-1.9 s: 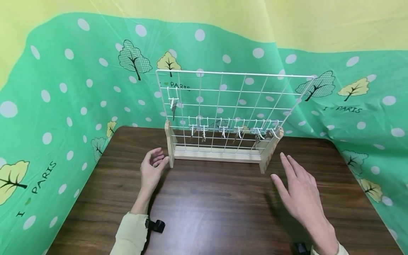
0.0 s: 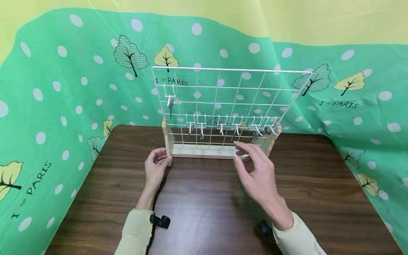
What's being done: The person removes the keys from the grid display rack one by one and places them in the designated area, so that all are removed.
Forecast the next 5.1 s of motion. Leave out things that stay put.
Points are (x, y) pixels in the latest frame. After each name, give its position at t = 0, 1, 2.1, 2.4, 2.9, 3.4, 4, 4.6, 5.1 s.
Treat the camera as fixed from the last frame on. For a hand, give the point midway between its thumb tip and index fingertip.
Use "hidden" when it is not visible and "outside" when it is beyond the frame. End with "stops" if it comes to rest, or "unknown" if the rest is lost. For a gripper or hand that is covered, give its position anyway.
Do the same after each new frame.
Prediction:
right hand: (241, 150) (216, 134) (192, 118) (186, 115) (179, 115) (176, 115) (176, 115) (176, 113) (178, 111)

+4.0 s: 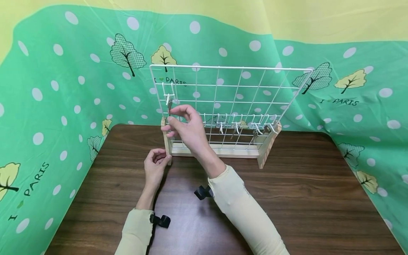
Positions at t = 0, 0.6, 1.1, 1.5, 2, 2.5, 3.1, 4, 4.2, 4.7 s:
silver key with ring: (170, 105) (169, 105) (168, 109) (166, 113) (166, 115) (166, 116) (170, 129) (184, 155) (184, 157) (183, 162)
right hand: (175, 116) (175, 114) (176, 112) (176, 109) (173, 110) (174, 111) (178, 124) (192, 150) (192, 152) (192, 157)

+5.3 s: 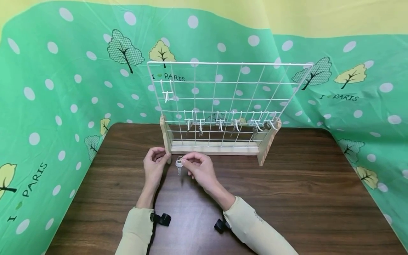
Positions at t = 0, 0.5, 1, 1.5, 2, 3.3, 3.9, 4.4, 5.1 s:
right hand: (187, 162) (187, 164) (189, 168) (189, 169) (190, 169) (187, 171) stops

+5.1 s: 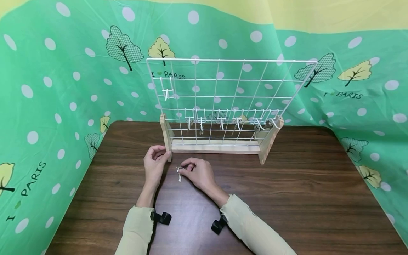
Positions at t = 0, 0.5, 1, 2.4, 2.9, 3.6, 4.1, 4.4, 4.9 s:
silver key with ring: (191, 125) (191, 125) (191, 125) (191, 125) (191, 129) (188, 139) (187, 140) stops
right hand: (186, 169) (186, 163) (188, 155) (193, 131) (194, 132) (194, 135) (193, 136) stops

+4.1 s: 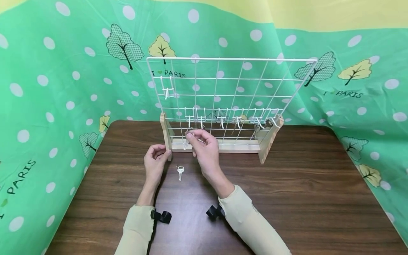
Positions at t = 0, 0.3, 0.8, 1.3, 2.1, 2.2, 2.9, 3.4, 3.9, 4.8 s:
silver key with ring: (187, 140) (188, 141) (186, 142) (183, 145) (189, 155) (189, 157) (190, 165) (191, 168) stops
right hand: (193, 135) (194, 136) (193, 138) (191, 142) (196, 154) (196, 156) (196, 162) (197, 165) stops

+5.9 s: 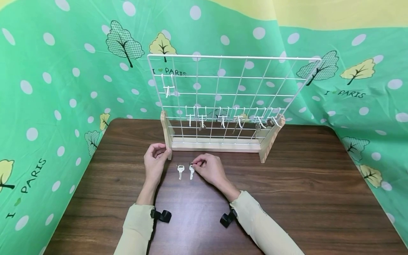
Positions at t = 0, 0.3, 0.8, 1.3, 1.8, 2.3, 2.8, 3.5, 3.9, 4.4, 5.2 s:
silver key with ring: (203, 128) (203, 128) (203, 128) (203, 128) (203, 128) (203, 128) (203, 128) (203, 128) (203, 128) (203, 128) (201, 139)
right hand: (199, 166) (199, 166) (199, 164) (199, 160) (202, 151) (207, 145) (209, 140) (210, 130) (208, 128) (208, 128) (209, 135)

